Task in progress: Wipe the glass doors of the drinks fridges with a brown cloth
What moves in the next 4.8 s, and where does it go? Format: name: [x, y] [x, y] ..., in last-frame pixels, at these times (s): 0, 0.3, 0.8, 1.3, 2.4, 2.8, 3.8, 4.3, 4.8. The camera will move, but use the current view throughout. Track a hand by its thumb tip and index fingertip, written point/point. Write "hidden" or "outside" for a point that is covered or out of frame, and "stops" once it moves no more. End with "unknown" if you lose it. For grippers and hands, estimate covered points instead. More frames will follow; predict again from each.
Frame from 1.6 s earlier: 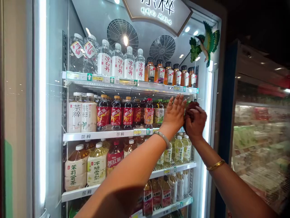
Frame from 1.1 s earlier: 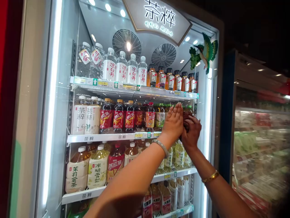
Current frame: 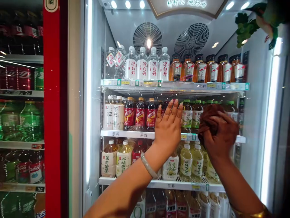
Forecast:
brown cloth: [210, 121] [190, 114] [185, 119] [178, 122] [128, 117] [118, 118] hidden hidden hidden
left hand: [180, 121]/[182, 105] [172, 124]/[174, 107] [162, 126]/[164, 110] [152, 127]/[155, 111] [116, 125]/[116, 108] [107, 127]/[111, 112] unknown
right hand: [200, 126]/[205, 118] [187, 124]/[187, 117] [177, 128]/[179, 119] [169, 131]/[170, 119] [131, 127]/[125, 120] [117, 130]/[114, 123] unknown

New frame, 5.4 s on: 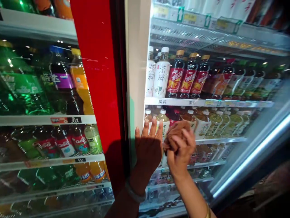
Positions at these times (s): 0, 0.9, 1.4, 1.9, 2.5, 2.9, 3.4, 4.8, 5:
brown cloth: [178, 134] [194, 138] [211, 138] [224, 134] [227, 135] [242, 136] [244, 134] [264, 129] [253, 127]
left hand: [157, 137]/[160, 123] [167, 138]/[169, 126] [193, 143]/[200, 132] [199, 139]/[208, 127] [212, 138]/[220, 126] [218, 138]/[228, 125] [222, 137]/[233, 124] [239, 143]/[251, 130] [242, 143]/[250, 130]
right hand: [174, 141]/[175, 135] [187, 141]/[186, 140] [203, 142]/[203, 140] [217, 139]/[219, 138] [222, 141]/[225, 140] [232, 139]/[239, 138] [233, 138]/[241, 138] [261, 136]/[254, 133] [250, 138]/[248, 135]

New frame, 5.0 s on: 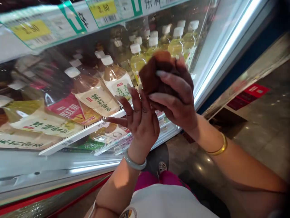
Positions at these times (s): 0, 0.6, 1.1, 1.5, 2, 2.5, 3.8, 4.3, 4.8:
brown cloth: [162, 76] [172, 90] [167, 88] [175, 79] [207, 67] [229, 54] [203, 81] [189, 96] hidden
left hand: [150, 111]/[142, 91] [147, 114]/[146, 93] [153, 117]/[146, 100] [159, 108]/[156, 91] [187, 84]/[202, 57] [198, 79]/[211, 53] [178, 105]/[179, 93] [169, 116]/[169, 103] [154, 124]/[153, 115]
right hand: [155, 101]/[157, 95] [162, 100]/[175, 69] [161, 104]/[159, 93] [172, 98]/[166, 93] [200, 83]/[198, 80] [214, 71]/[220, 64] [192, 94]/[197, 93] [180, 107]/[183, 106] unknown

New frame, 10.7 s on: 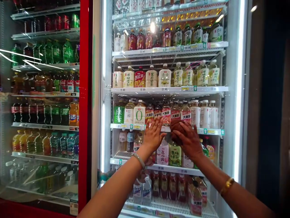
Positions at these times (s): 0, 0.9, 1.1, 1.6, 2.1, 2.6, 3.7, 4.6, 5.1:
brown cloth: [179, 132] [155, 126] [150, 112] [134, 107] [123, 108] [116, 112] [147, 131] [171, 139] [174, 142]
left hand: [165, 131]/[163, 119] [143, 128]/[143, 116] [140, 125]/[141, 113] [124, 119]/[124, 108] [113, 120]/[112, 110] [109, 122]/[109, 112] [142, 145]/[139, 134] [159, 148]/[157, 137] [166, 152]/[167, 140]
right hand: [175, 134]/[172, 129] [154, 132]/[150, 127] [146, 122]/[145, 114] [130, 117]/[129, 112] [120, 116]/[117, 111] [113, 121]/[110, 116] [145, 143]/[143, 136] [168, 150]/[166, 142] [175, 152]/[171, 146]

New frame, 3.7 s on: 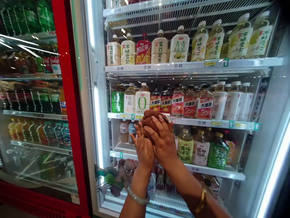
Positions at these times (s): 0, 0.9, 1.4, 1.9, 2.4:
brown cloth: [153, 122] [186, 134] [190, 139] [194, 142] [199, 141]
left hand: [146, 140]/[143, 126] [169, 145]/[167, 130] [179, 150]/[181, 135] [180, 150]/[181, 134] [182, 150]/[181, 134]
right hand: [151, 138]/[148, 130] [182, 148]/[180, 138] [191, 151]/[187, 144] [190, 154]/[190, 147] [190, 152]/[193, 143]

